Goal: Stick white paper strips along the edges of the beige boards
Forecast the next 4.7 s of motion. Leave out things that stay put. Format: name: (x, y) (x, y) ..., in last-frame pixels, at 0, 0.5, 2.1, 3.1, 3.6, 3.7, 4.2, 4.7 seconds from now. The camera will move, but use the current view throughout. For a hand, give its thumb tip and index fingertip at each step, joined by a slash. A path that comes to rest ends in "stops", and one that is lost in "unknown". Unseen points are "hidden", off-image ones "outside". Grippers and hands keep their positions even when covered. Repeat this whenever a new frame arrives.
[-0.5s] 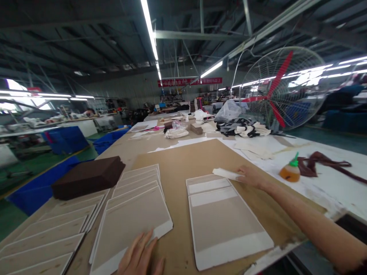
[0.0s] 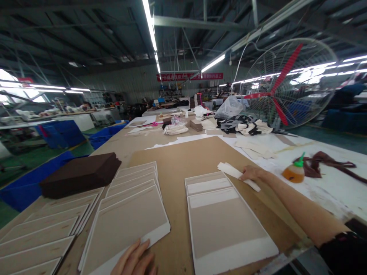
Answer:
bunch of white paper strips: (238, 176) (228, 207) (210, 253) (201, 237) (179, 247) (184, 252) (199, 250) (200, 248)
beige board with dark brown back: (225, 228) (225, 228) (225, 222) (283, 225) (282, 206) stops
beige board with white edging: (208, 186) (208, 186) (213, 187) (252, 185) (260, 185) stops
right hand: (238, 177)/(243, 177) (226, 199)/(222, 200) (251, 199)/(249, 203) (297, 204)/(288, 191) (281, 200)/(280, 192) (262, 206)/(256, 195) (208, 213)/(211, 221) (212, 216)/(215, 219)

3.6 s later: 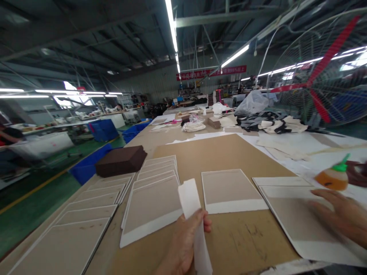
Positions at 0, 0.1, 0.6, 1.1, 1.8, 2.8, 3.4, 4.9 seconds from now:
bunch of white paper strips: (195, 225) (200, 230) (213, 230) (213, 229) (209, 232) (204, 194) stops
single white paper strip: hidden hidden hidden (224, 224) (286, 188) (222, 175) (220, 175) (220, 173)
left hand: (202, 210)/(204, 216) (207, 212)/(206, 215) (227, 221)/(222, 213) (227, 213)/(224, 211) (210, 235)/(222, 233) (210, 189)/(211, 186) stops
right hand: (308, 203)/(308, 196) (281, 205)/(276, 194) (223, 200)/(225, 208) (226, 202)/(229, 206) (259, 166)/(264, 173) (209, 171)/(211, 172) (209, 172)/(211, 174) (213, 172)/(213, 170)

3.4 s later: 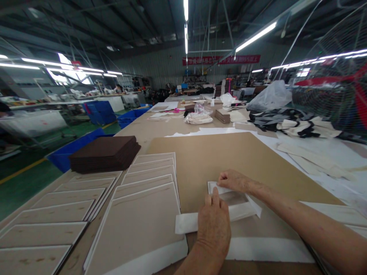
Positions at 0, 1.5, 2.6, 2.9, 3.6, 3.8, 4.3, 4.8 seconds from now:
right hand: (220, 184)/(222, 186) (226, 186)/(225, 181) (257, 188)/(258, 182) (258, 188)/(261, 182) (259, 185)/(261, 180) (258, 185)/(261, 181) (263, 183)/(257, 181) (249, 210)/(243, 188)

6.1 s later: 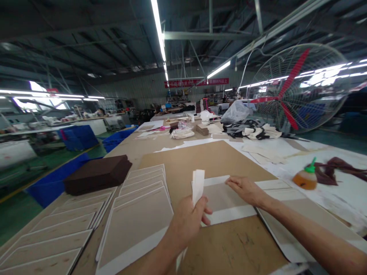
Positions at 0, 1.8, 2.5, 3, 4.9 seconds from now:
bunch of white paper strips: (194, 210) (238, 224) (259, 225) (258, 227) hidden
beige board with dark brown back: (301, 222) (293, 223) (297, 225) (305, 229) (356, 202)
left hand: (202, 197)/(205, 205) (248, 233)/(248, 238) (266, 229)/(268, 236) (265, 231)/(267, 237) unknown
right hand: (228, 183)/(226, 187) (365, 241)/outside (357, 239)/(353, 237) (351, 239)/(347, 234) outside

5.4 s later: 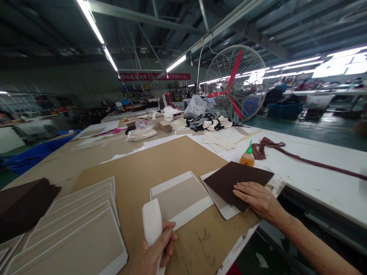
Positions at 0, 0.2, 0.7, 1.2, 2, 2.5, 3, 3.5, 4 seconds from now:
bunch of white paper strips: (154, 233) (151, 234) (145, 232) (145, 247) (145, 252) (150, 228) (161, 227) outside outside
single white paper strip: (171, 183) (171, 183) (171, 183) (171, 183) (165, 183) (216, 167) (221, 171) (211, 183) (211, 183)
beige board with white edging: (179, 199) (179, 199) (179, 199) (179, 199) (177, 200) (234, 184) (238, 186) (234, 191) (234, 191)
left hand: (172, 225)/(173, 225) (170, 225)/(169, 224) (159, 225)/(160, 225) (156, 225)/(158, 220) (152, 239)/(155, 222) (162, 222)/(167, 236) (173, 223)/(180, 230) unknown
right hand: (247, 198)/(234, 192) (246, 199)/(231, 194) (243, 207)/(227, 197) (210, 199)/(200, 186) (187, 178)/(193, 173) (242, 167)/(240, 163) (245, 172)/(244, 171) unknown

